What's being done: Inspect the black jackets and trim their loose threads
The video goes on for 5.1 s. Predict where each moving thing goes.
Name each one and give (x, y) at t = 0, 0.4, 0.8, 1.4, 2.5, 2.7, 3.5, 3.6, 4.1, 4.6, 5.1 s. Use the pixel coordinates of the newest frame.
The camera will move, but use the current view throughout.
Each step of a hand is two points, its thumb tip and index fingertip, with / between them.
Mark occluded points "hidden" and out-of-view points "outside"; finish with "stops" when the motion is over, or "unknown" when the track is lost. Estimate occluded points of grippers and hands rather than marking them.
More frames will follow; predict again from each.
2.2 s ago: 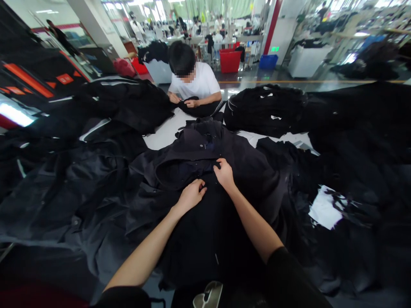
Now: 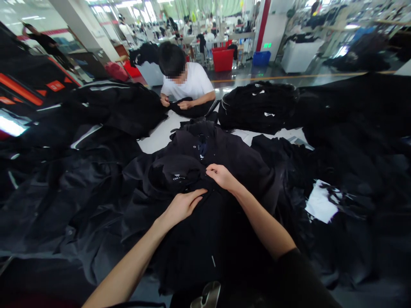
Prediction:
left hand: (201, 198)/(207, 191) (199, 194)/(202, 189) (200, 186)/(199, 183) (203, 183)/(201, 181) (200, 180)/(201, 175) (198, 179)/(205, 172) (199, 181)/(203, 181) (199, 181)/(203, 180) (202, 181)/(204, 183) (206, 183)/(208, 186) (204, 186)/(208, 187)
right hand: (207, 171)/(206, 175) (207, 172)/(205, 175) (205, 176)/(203, 179) (205, 176)/(202, 180) (205, 179)/(201, 181) (205, 179)/(201, 182) (202, 181)/(203, 182) (202, 180)/(204, 182) (206, 181)/(203, 184) (210, 182)/(205, 184) (211, 184)/(205, 184)

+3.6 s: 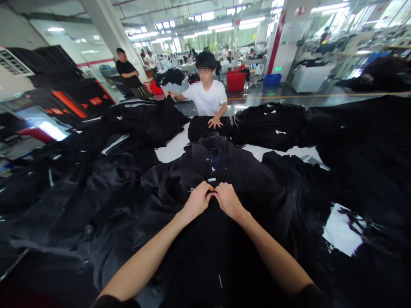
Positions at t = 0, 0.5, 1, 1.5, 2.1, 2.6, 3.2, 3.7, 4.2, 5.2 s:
left hand: (211, 193)/(214, 192) (213, 193)/(215, 195) (218, 195)/(220, 198) (216, 198)/(220, 199) (190, 208)/(191, 201) (207, 204)/(208, 197) (212, 211)/(216, 208) (203, 207)/(206, 202) (200, 202)/(199, 203) (201, 203)/(202, 201)
right hand: (214, 192)/(215, 194) (217, 194)/(214, 196) (222, 195)/(216, 196) (222, 197)/(216, 196) (232, 179)/(231, 178) (225, 181)/(218, 174) (202, 182)/(202, 179) (199, 182)/(198, 185) (200, 192)/(199, 199) (201, 201)/(203, 203)

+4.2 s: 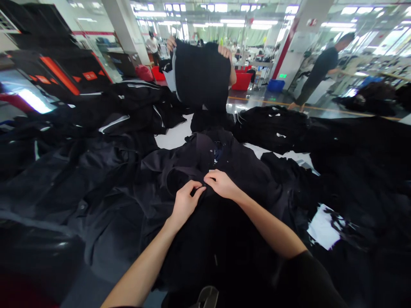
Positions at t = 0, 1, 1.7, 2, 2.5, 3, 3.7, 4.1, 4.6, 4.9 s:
left hand: (205, 188)/(202, 188) (204, 189)/(205, 188) (203, 193)/(205, 196) (201, 189)/(206, 192) (182, 181)/(180, 171) (166, 180)/(171, 179) (207, 191)/(208, 189) (200, 190)/(199, 198) (194, 180)/(196, 176) (199, 178)/(201, 178)
right hand: (205, 179)/(203, 185) (204, 188)/(205, 190) (203, 195)/(202, 192) (207, 191)/(204, 187) (219, 179)/(216, 181) (231, 172)/(226, 171) (216, 181)/(206, 181) (204, 197)/(200, 191) (203, 194)/(203, 195) (204, 194)/(203, 194)

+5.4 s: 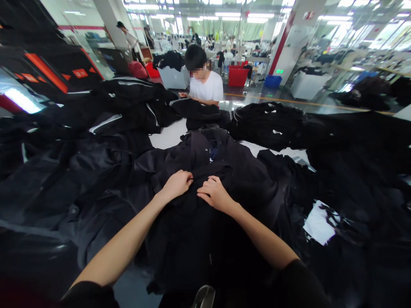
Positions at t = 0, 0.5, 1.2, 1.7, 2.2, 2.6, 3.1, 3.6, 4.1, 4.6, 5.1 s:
left hand: (191, 181)/(191, 184) (199, 188)/(198, 191) (198, 189)/(199, 190) (198, 192)/(199, 191) (198, 193)/(200, 189) (196, 194)/(200, 194) (195, 187)/(196, 182) (193, 189)/(194, 184) (186, 198)/(186, 198) (173, 182)/(173, 186) (172, 181)/(173, 183)
right hand: (198, 194)/(198, 194) (201, 192)/(202, 193) (201, 193)/(202, 196) (201, 192)/(202, 195) (201, 193)/(202, 195) (199, 194)/(198, 189) (201, 185)/(197, 181) (200, 184)/(196, 181) (204, 175)/(199, 173) (188, 200)/(186, 195) (190, 193)/(193, 198)

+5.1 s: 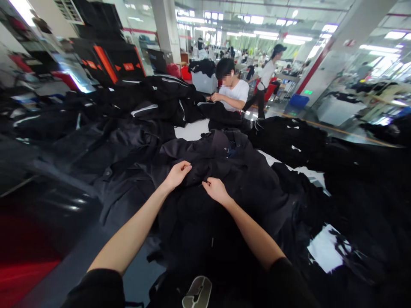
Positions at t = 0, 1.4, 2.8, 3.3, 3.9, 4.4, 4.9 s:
left hand: (192, 166)/(192, 169) (206, 190)/(210, 196) (195, 200)/(197, 197) (199, 190)/(197, 191) (202, 190)/(197, 194) (203, 188)/(200, 192) (203, 190)/(201, 194)
right hand: (204, 182)/(205, 187) (221, 200)/(221, 201) (208, 202)/(205, 203) (210, 197)/(210, 198) (208, 194)/(209, 196) (206, 191)/(208, 192) (205, 192)/(207, 192)

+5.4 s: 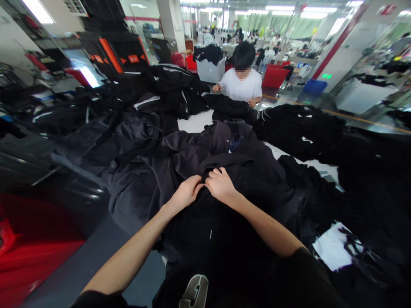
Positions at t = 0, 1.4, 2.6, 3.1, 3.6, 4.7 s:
black hooded jacket: (209, 206) (209, 205) (210, 203) (216, 204) (221, 198) (217, 202)
left hand: (202, 184)/(201, 186) (195, 178)/(196, 175) (186, 157)/(185, 157) (192, 216)/(188, 223) (218, 103)/(215, 102) (146, 146)/(145, 141)
right hand: (204, 183)/(207, 184) (199, 179)/(202, 179) (236, 154)/(234, 157) (238, 160)/(234, 158) (266, 150)/(264, 149) (224, 164)/(226, 175)

